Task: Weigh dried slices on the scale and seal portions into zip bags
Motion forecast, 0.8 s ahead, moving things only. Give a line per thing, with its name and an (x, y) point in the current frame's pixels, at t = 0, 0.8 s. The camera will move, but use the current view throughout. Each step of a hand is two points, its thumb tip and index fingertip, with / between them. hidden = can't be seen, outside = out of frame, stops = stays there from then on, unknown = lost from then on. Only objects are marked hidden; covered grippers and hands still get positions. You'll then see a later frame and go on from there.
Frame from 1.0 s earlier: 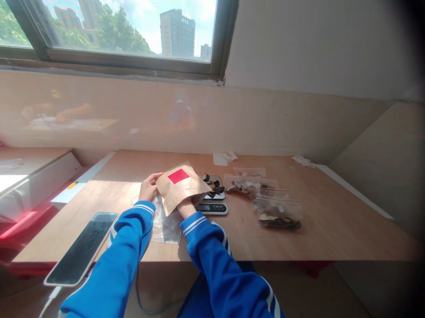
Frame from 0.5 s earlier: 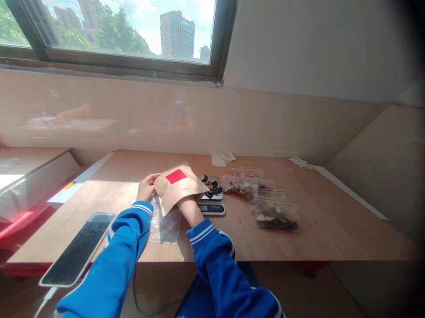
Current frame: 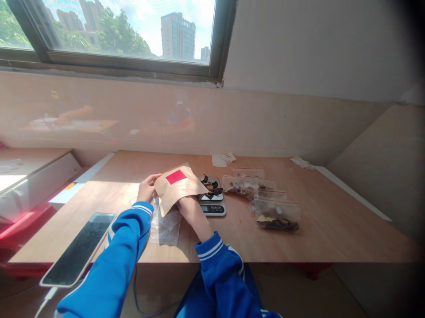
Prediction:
right hand: (173, 193)/(168, 189) (206, 200)/(199, 199)

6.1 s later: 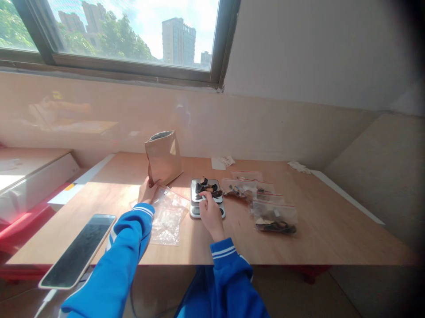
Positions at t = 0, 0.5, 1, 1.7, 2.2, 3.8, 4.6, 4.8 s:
left hand: (161, 181)/(157, 178) (161, 180)/(157, 179) (161, 180)/(157, 179) (160, 180)/(157, 180) (160, 180)/(157, 179) (163, 182)/(151, 171) (167, 197)/(167, 201) (173, 203)/(171, 204)
right hand: (205, 201)/(200, 197) (198, 202)/(201, 199) (199, 207)/(201, 203) (225, 207)/(232, 205) (203, 200)/(202, 200) (230, 225)/(222, 222) (231, 226)/(223, 227) (232, 227)/(223, 227)

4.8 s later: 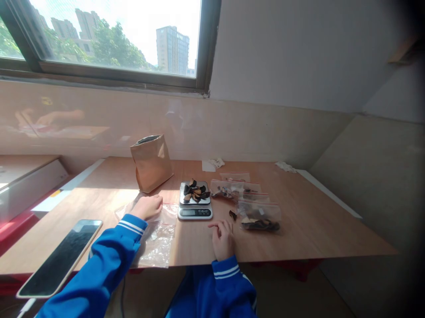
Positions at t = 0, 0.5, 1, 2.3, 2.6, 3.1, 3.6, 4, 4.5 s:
clear zip bag: (157, 235) (157, 222) (176, 193) (181, 190) (167, 186) (163, 196) (162, 190) (170, 197) (170, 197)
left hand: (162, 206)/(160, 208) (162, 204)/(160, 204) (178, 200)/(182, 192) (180, 208)/(185, 198) (168, 202)/(165, 189) (156, 199)/(156, 193) (156, 197)/(158, 193) (160, 196)/(162, 192) (160, 196)/(161, 191)
right hand: (218, 227)/(210, 228) (222, 223)/(220, 215) (228, 217)/(224, 209) (190, 197)/(185, 194) (171, 198)/(167, 192) (173, 202)/(168, 201) (210, 191)/(207, 186) (206, 199)/(210, 192) (205, 200)/(206, 195)

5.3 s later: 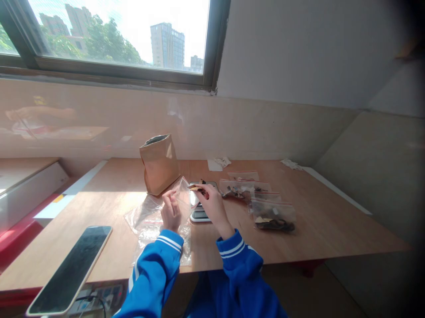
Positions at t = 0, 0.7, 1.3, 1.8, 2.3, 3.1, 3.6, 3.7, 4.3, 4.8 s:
right hand: (197, 192)/(195, 186) (203, 204)/(197, 198) (202, 203)/(201, 202) (212, 200)/(211, 193) (215, 200)/(212, 196) (215, 195)/(212, 190) (199, 192)/(194, 189) (208, 202)/(202, 200) (202, 232)/(196, 229) (205, 194)/(201, 189)

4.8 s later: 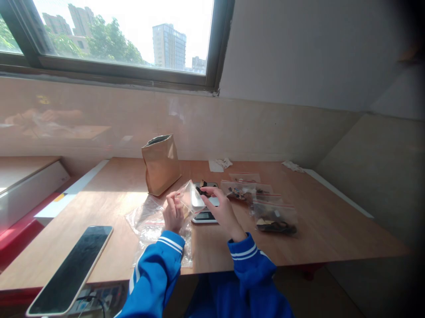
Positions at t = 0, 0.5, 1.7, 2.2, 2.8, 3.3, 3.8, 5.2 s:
bunch of dried slices: (204, 188) (205, 189) (203, 187) (202, 190) (205, 188) (198, 183) (180, 204) (194, 207)
right hand: (207, 194)/(203, 190) (207, 194)/(210, 186) (203, 186)/(203, 178) (199, 191)/(200, 181) (204, 189)/(201, 181) (201, 184)/(202, 178) (210, 182)/(203, 184) (213, 195)/(204, 193)

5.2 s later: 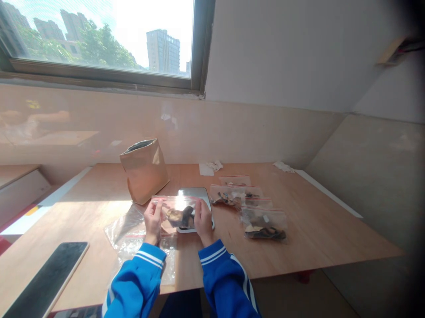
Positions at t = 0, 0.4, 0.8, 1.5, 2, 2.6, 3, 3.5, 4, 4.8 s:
clear zip bag: (176, 213) (184, 213) (195, 212) (188, 216) (187, 216) stops
bunch of dried slices: (178, 217) (189, 216) (198, 217) (190, 220) (189, 220) (189, 220) (189, 220) (187, 220) stops
left hand: (163, 201)/(165, 202) (166, 204)/(172, 202) (177, 215)/(182, 210) (169, 207)/(173, 208) (168, 204)/(171, 210) (168, 205)/(174, 207) (169, 206)/(174, 204) stops
right hand: (198, 203)/(190, 201) (205, 202)/(203, 199) (221, 202)/(214, 197) (212, 199)/(207, 203) (210, 201)/(205, 204) (211, 201)/(206, 204) (212, 203)/(207, 205) (203, 204)/(202, 205) stops

